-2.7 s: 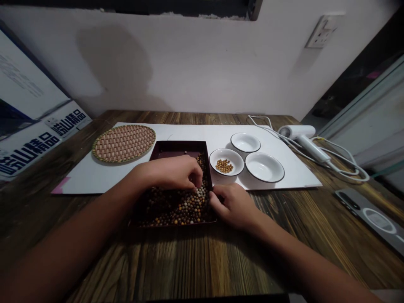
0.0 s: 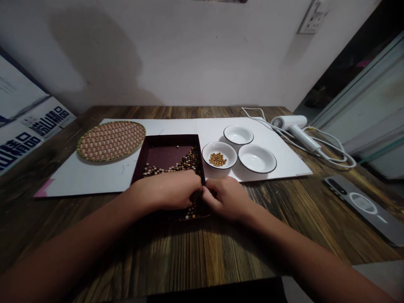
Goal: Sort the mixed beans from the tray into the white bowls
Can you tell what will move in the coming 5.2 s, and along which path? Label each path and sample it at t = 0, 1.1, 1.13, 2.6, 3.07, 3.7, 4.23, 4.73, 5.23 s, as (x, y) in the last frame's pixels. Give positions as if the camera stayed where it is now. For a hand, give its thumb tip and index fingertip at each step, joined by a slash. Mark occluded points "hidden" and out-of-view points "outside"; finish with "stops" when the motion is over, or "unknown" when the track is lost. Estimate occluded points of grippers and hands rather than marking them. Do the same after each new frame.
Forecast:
left hand: (188, 201)/(189, 205) (186, 165)/(190, 166) (186, 165)/(190, 165) (188, 155)/(190, 153) (185, 138)/(187, 138) (174, 125)/(180, 129) (173, 128)/(178, 129) (173, 129)/(178, 130) (170, 127)/(175, 128)
right hand: (201, 191)/(209, 199) (203, 194)/(198, 204) (203, 194)/(198, 203) (183, 167)/(180, 170) (198, 135)/(182, 141) (223, 122)/(213, 130) (195, 148)/(190, 153) (190, 151)/(189, 156) unknown

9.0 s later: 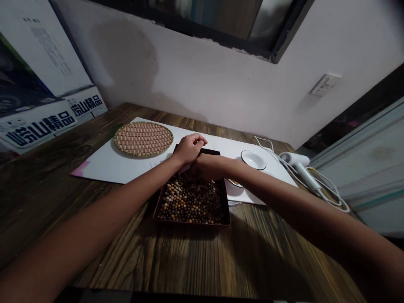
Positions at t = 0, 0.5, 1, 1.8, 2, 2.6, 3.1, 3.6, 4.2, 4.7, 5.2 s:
small yellow bean: hidden hidden (209, 167) (236, 172) hidden hidden hidden hidden hidden hidden hidden
right hand: (199, 173)/(196, 179) (198, 177)/(196, 182) (212, 170)/(210, 169) (240, 172)/(237, 172) (235, 169)/(232, 169) (213, 173)/(207, 176) (210, 175)/(208, 180) (213, 175)/(208, 177) (231, 166)/(228, 170) (219, 171)/(216, 175) (214, 176)/(213, 180)

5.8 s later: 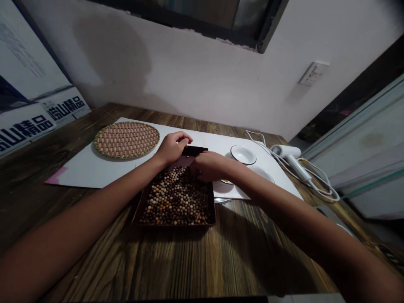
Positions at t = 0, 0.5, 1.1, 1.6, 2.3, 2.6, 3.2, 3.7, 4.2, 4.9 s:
right hand: (200, 175)/(197, 178) (201, 174)/(196, 175) (196, 169)/(190, 174) (202, 155)/(195, 156) (200, 172)/(194, 176) (201, 175)/(199, 180) (200, 176)/(202, 180) (196, 169)/(195, 171) (195, 173)/(192, 177) (218, 166)/(210, 168)

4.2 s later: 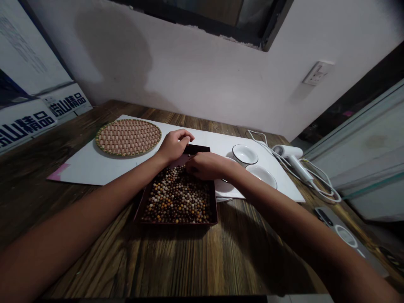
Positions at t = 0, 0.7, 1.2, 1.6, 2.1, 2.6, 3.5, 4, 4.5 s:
right hand: (196, 172)/(193, 175) (219, 165)/(211, 167) (201, 177)/(203, 182) (204, 174)/(205, 179) (201, 181)/(201, 187) (201, 180)/(200, 186) (199, 181)/(198, 186) (191, 185)/(190, 190) (191, 188)/(189, 192)

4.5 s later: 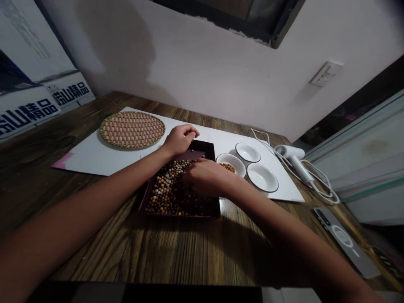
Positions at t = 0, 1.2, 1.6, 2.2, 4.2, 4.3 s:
right hand: (194, 183)/(192, 186) (167, 178)/(168, 184) (163, 179)/(163, 184) (180, 176)/(176, 176) (177, 172)/(172, 176) unknown

